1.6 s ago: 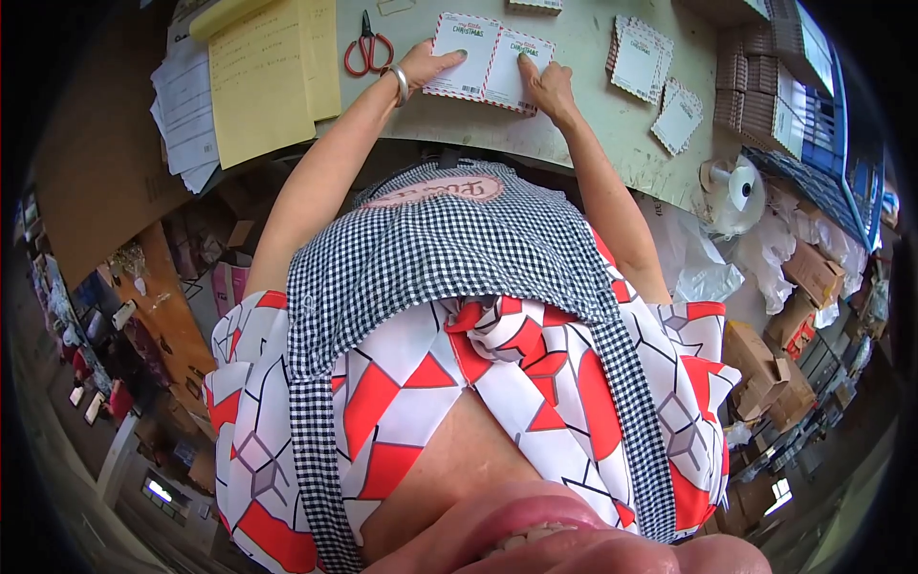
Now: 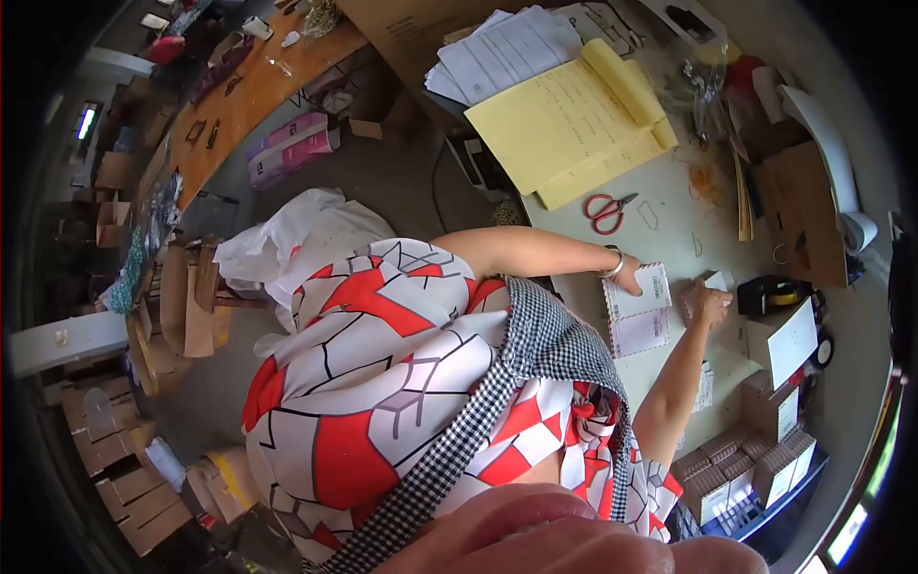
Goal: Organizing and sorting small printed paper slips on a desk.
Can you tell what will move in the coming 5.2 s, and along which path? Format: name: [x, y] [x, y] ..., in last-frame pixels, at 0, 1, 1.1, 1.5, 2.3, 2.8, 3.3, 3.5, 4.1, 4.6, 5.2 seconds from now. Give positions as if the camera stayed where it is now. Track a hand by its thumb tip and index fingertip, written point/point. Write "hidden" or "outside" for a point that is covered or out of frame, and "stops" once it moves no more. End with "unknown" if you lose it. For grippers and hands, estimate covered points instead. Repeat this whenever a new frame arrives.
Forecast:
stack of Christmas paper slips: [709, 291] [723, 303] [720, 309] [724, 347] [660, 396] [632, 388] [659, 398] [640, 393] [645, 400] [635, 388] [638, 388]
right hand: [697, 280]/[728, 300] [716, 294]/[729, 308] [725, 296]/[726, 303] [734, 366]/[737, 332] [674, 391]/[678, 392] [634, 387]/[642, 387] [659, 399]/[665, 395] [651, 398]/[659, 396] [651, 400]/[655, 400] [635, 389]/[648, 389] [636, 388]/[647, 390]

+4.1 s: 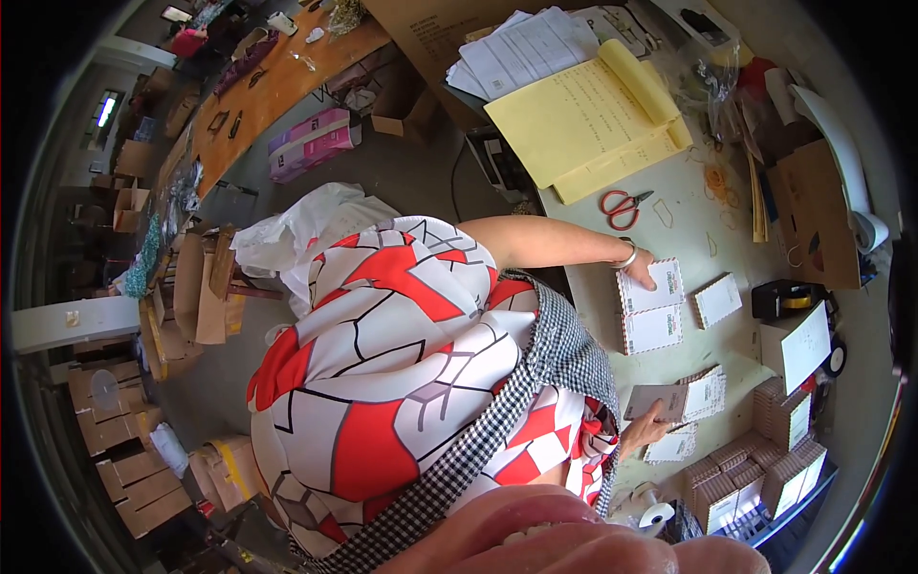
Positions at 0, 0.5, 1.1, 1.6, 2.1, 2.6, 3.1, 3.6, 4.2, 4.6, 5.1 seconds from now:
stack of Christmas paper slips: [656, 403] [645, 392] [648, 391] [649, 390] [647, 389] [671, 360] [662, 337] [660, 331] stops
right hand: [662, 403]/[666, 404] [645, 392]/[658, 393] [646, 391]/[657, 394] [647, 392]/[660, 394] [643, 397]/[651, 401] [670, 370]/[673, 365] [661, 338]/[661, 335] [656, 331]/[659, 334] [648, 335]/[668, 347] [667, 332]/[673, 343] [705, 280]/[728, 312]

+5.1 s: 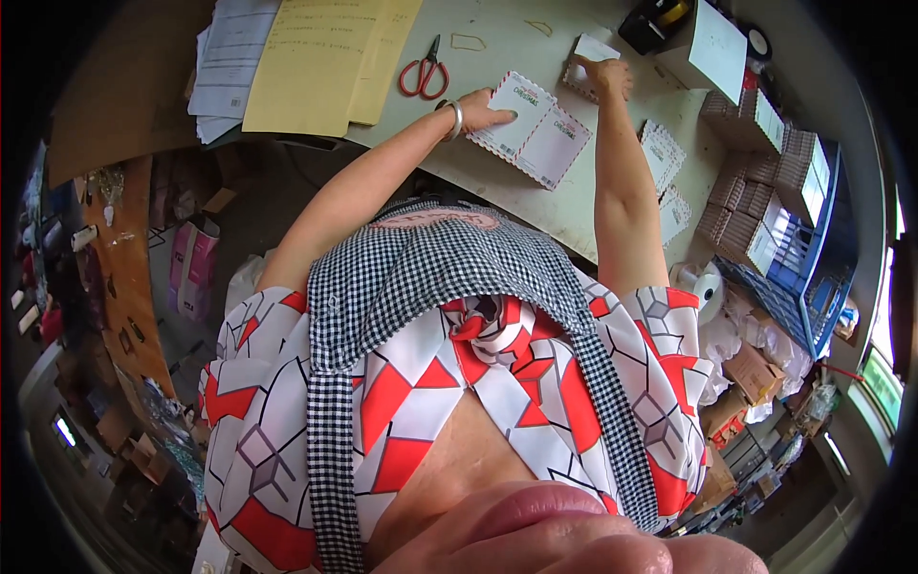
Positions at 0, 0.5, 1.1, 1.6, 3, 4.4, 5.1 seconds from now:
stack of Christmas paper slips: [590, 66] [586, 66] [572, 62] [630, 96] [634, 85] [635, 72] [633, 85]
right hand: [574, 58]/[622, 69] [572, 59]/[620, 70] [593, 64]/[610, 66] [626, 91]/[639, 96] [627, 80]/[638, 67] [627, 71]/[632, 62] [624, 83]/[627, 76]

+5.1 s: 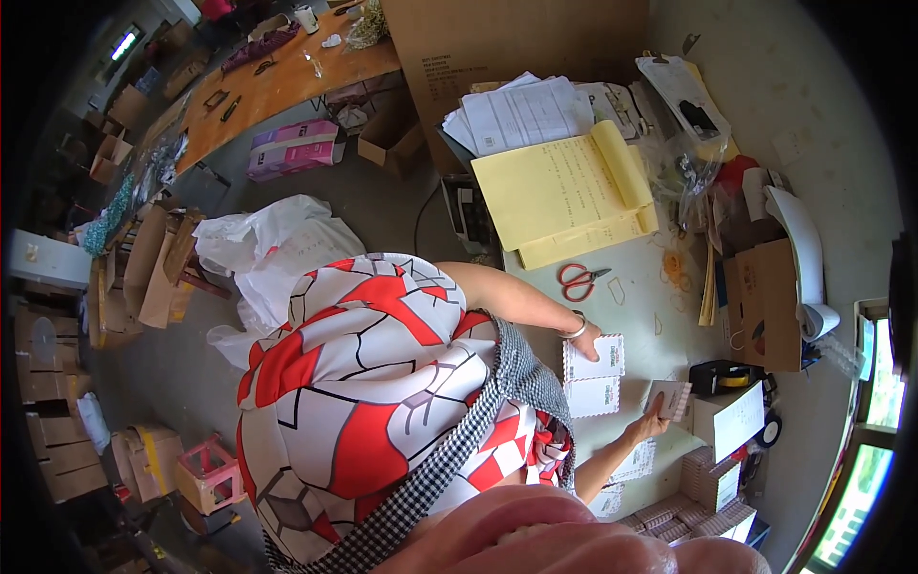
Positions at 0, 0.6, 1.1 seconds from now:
stack of Christmas paper slips: [667, 400] [653, 393] [645, 426]
right hand: [661, 394]/[667, 392] [652, 386]/[666, 395] [656, 427]/[649, 425]

